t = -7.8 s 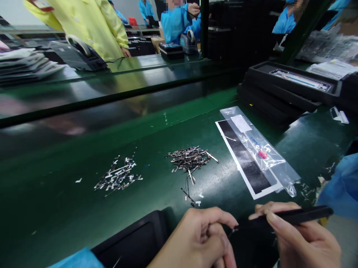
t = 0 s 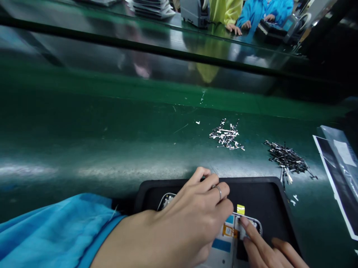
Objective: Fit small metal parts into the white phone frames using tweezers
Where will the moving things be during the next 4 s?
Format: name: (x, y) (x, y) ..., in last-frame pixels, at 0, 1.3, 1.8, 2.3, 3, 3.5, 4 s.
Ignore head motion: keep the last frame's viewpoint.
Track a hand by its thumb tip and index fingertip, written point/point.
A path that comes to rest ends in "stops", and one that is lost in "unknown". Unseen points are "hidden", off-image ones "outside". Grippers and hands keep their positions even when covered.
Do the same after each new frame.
black tweezers: hidden hidden outside (297, 200) outside outside outside
black tray with white phone frame: (218, 231) (93, 178) hidden hidden hidden hidden hidden
small thin black metal strip: hidden hidden hidden (283, 193) (324, 203) (322, 211) outside
left hand: (221, 212)/(222, 220) outside/(18, 158) unknown

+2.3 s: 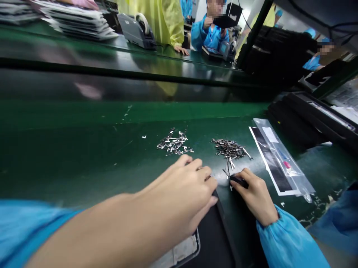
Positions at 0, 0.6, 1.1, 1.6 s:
black tweezers: (239, 181) (270, 182) (264, 212) (278, 207)
small thin black metal strip: (229, 179) (242, 176) (238, 182) (257, 193)
left hand: (213, 199)/(208, 200) (249, 180)/(248, 188) (243, 182)/(241, 192) (268, 204)/(260, 211)
right hand: (232, 180)/(233, 184) (245, 184)/(245, 191) (241, 202)/(239, 203) (255, 209)/(244, 209)

